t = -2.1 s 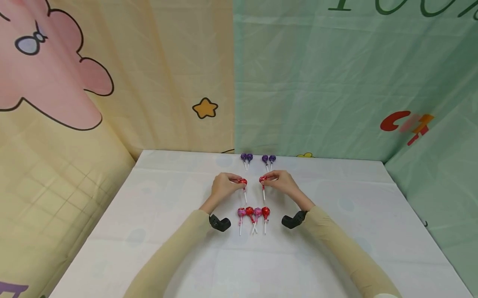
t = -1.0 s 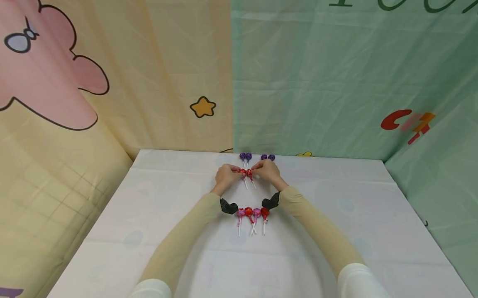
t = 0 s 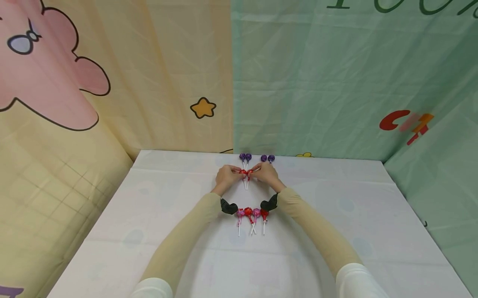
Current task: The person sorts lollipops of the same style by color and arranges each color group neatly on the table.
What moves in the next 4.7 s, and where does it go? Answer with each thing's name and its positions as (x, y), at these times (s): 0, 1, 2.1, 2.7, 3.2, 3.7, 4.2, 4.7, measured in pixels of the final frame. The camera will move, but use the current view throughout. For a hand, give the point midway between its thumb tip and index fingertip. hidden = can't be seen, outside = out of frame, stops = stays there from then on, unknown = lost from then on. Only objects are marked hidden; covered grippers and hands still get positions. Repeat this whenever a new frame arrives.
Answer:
left hand: (241, 173) (234, 178) (246, 207) (248, 212) stops
right hand: (249, 173) (259, 177) (266, 206) (263, 212) (263, 213) (263, 215) (262, 214) (266, 213)

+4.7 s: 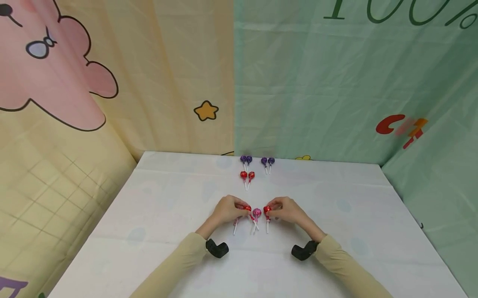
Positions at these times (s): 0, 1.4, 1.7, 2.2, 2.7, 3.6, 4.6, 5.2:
red lollipop: (248, 211) (256, 182) (262, 176) (266, 177) stops
red lollipop: (267, 212) (281, 182) (277, 177) (274, 176) stops
left hand: (247, 212) (255, 182) (262, 175) (265, 176) (267, 177) (266, 177) (261, 175) (250, 188)
right hand: (266, 212) (280, 181) (277, 175) (273, 174) (272, 176) (273, 178) (277, 176) (272, 189)

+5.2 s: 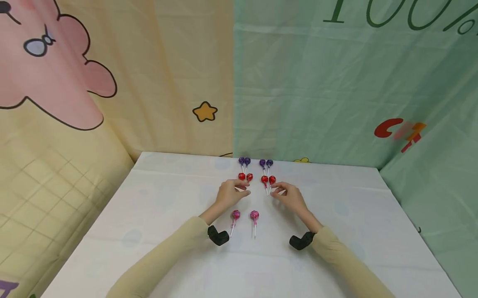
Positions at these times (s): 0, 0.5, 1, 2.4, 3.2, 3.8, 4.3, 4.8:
pink lollipop: (235, 217) (235, 217) (236, 217) (238, 218) (239, 218) (237, 204) (242, 196) (243, 196)
pink lollipop: (255, 217) (255, 217) (254, 217) (253, 216) (252, 216) (254, 205) (252, 195) (251, 195)
left hand: (248, 189) (240, 201) (237, 213) (238, 215) (239, 216) (237, 201) (242, 194) (242, 195)
right hand: (270, 191) (264, 204) (256, 214) (251, 216) (250, 217) (252, 204) (250, 194) (249, 195)

